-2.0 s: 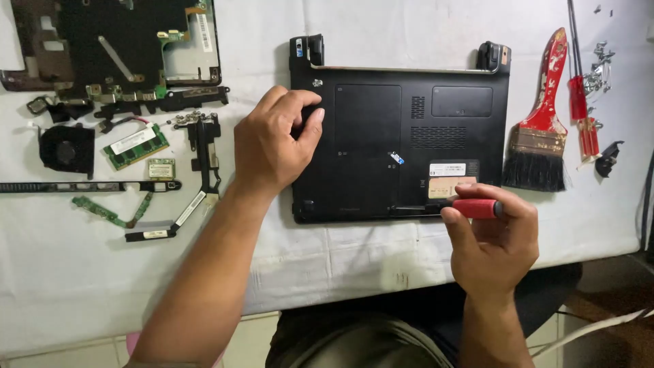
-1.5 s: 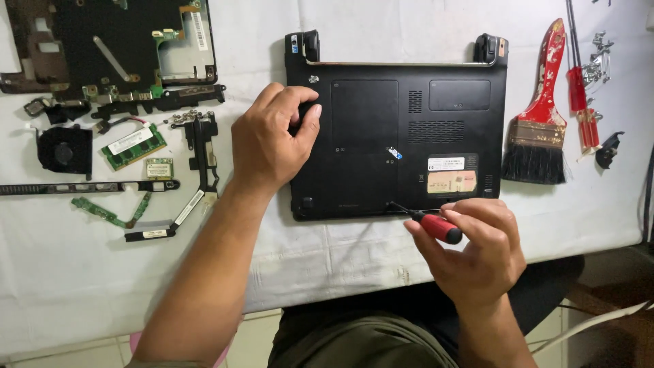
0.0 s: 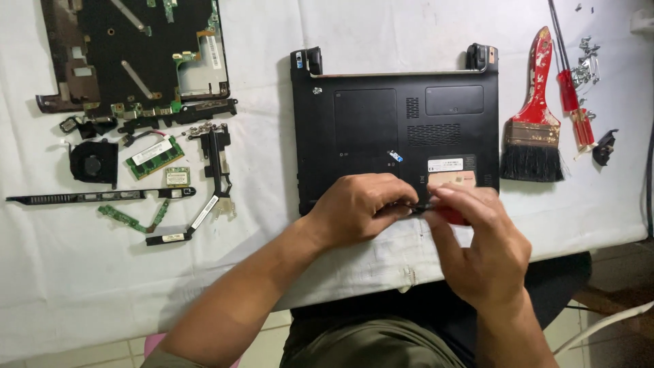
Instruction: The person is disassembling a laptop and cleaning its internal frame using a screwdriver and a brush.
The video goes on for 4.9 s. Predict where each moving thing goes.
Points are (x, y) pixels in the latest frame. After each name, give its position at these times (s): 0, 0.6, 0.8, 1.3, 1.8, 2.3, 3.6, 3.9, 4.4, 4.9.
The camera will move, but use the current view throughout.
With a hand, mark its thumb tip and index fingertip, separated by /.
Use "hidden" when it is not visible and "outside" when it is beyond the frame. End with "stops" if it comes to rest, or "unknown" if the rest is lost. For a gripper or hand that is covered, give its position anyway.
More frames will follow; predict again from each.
screwdriver with red handle and black cap: (439, 212) (437, 214) (442, 211) (425, 202) (423, 201) (431, 201) (438, 162) (438, 162) (412, 170) (413, 162)
left hand: (410, 210)/(415, 204) (403, 212)/(422, 207) (410, 213)/(414, 208) (381, 171)/(393, 161) (379, 223)/(388, 156) (382, 220)/(383, 161) (384, 220)/(386, 161) (384, 221)/(387, 160) (384, 219)/(388, 159) (398, 176)/(405, 126)
right hand: (429, 211)/(443, 191) (420, 218)/(452, 172) (429, 201)/(465, 164) (440, 210)/(429, 197) (414, 224)/(448, 191) (426, 204)/(450, 194) (442, 169)/(467, 154) (439, 162)/(466, 153) (418, 179)/(428, 156) (438, 163)/(422, 153)

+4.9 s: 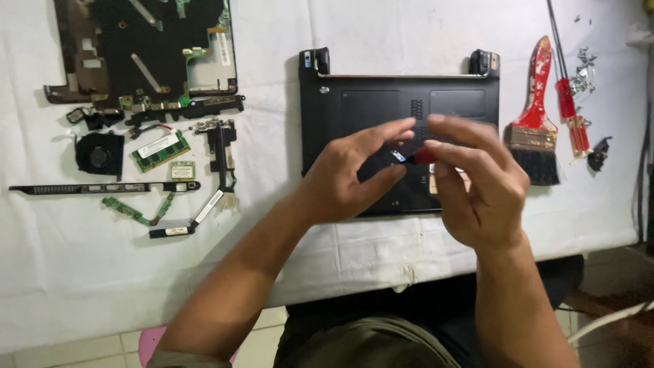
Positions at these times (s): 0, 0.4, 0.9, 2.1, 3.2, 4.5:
screwdriver with red handle and black cap: (419, 156) (428, 149) (432, 141) (445, 147) (438, 133) (442, 124)
left hand: (403, 171)/(411, 122) (431, 166)/(419, 147) (436, 158)/(446, 142) (426, 164)/(431, 147) (410, 141)/(425, 141) (444, 138)/(448, 124)
right hand: (443, 157)/(428, 148) (456, 153)/(435, 158) (461, 141)/(476, 124) (467, 147)/(471, 127) (455, 134)/(466, 116) (427, 127)/(452, 97)

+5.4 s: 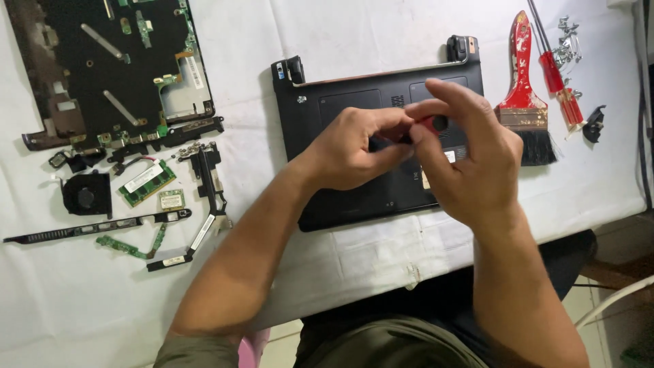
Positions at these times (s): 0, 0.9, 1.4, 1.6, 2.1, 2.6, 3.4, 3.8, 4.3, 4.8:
screwdriver with red handle and black cap: (423, 126) (408, 130) (412, 132) (416, 129) (406, 132) (413, 126) (433, 71) (361, 133) (356, 137) (363, 133)
left hand: (411, 147)/(423, 144) (418, 149)/(394, 140) (408, 153)/(422, 137) (408, 150)/(394, 145) (416, 150)/(398, 145) (416, 151)/(414, 138) (331, 86)/(355, 66) (315, 70)/(330, 63) (317, 72)/(332, 64) (321, 70)/(334, 64)
right hand: (420, 120)/(432, 84) (396, 134)/(420, 111) (409, 132)/(405, 111) (415, 130)/(410, 96) (396, 142)/(409, 119) (411, 125)/(420, 109) (449, 54)/(465, 39) (362, 129)/(370, 116) (359, 128)/(368, 117) (364, 122)/(377, 109)

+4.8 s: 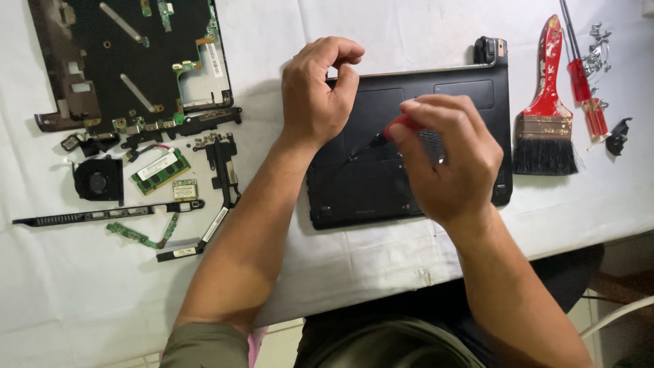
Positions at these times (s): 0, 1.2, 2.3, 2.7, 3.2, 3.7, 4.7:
screwdriver with red handle and black cap: (390, 132) (360, 128) (370, 147) (369, 137) (367, 147) (400, 123) (515, 85)
left hand: (347, 63)/(361, 57) (360, 143)/(343, 148) (357, 157)/(354, 153) (358, 153)/(362, 145) (359, 157)/(357, 153) (350, 152)/(359, 142) (349, 149)/(362, 144)
right hand: (392, 120)/(408, 107) (353, 136)/(373, 106) (348, 148)/(354, 112) (368, 142)/(359, 104) (348, 152)/(358, 103) (389, 130)/(405, 101) (499, 87)/(533, 65)

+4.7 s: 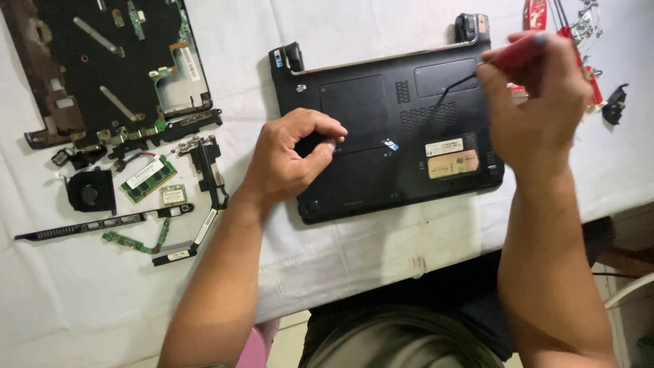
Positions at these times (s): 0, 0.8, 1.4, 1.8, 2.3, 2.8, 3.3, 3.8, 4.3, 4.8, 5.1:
screwdriver with red handle and black cap: (497, 61) (521, 49) (518, 46) (512, 60) (501, 56) (509, 37) (505, 50) (516, 47) (503, 56) (511, 70) (559, 18)
left hand: (331, 142)/(343, 136) (515, 67)/(508, 56) (530, 64)/(523, 27) (528, 78)/(524, 65) (505, 76)/(511, 65) (513, 58)/(489, 60) (507, 70)/(512, 59) (490, 78)/(502, 70) (491, 71)/(483, 65) (447, 98)/(446, 65) (440, 102)/(436, 67)
right hand: (481, 65)/(512, 39) (532, 49)/(546, 21) (489, 43)/(532, 13) (506, 63)/(515, 40) (518, 55)/(506, 38) (489, 30)/(523, 20) (516, 42)/(499, 40) (500, 38)/(517, 11) (500, 64)/(499, 39) (527, 69)/(500, 64) (612, 20)/(576, 19)

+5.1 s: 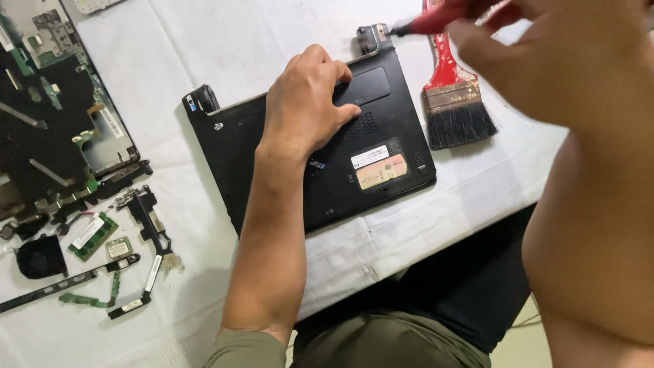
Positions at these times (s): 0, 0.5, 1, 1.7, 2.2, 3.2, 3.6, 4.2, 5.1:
screwdriver with red handle and black cap: (419, 25) (423, 64) (427, 71) (401, 67) (390, 73) (357, 81) (366, 60) (366, 63) (403, 46)
left hand: (358, 112)/(346, 80) (340, 93)/(348, 103) (347, 92)/(353, 103) (353, 110)/(344, 86) (356, 110)/(345, 86) (359, 94)/(368, 77) (364, 104)/(355, 72) (347, 90)/(340, 101) (339, 92)/(343, 107)
right hand: (464, 20)/(434, 24) (427, 82)/(440, 84) (431, 90)/(431, 76) (411, 42)/(415, 45) (398, 51)/(403, 43) (373, 78)/(340, 55) (375, 54)/(389, 9) (395, 62)/(364, 37) (380, 87)/(392, 73)

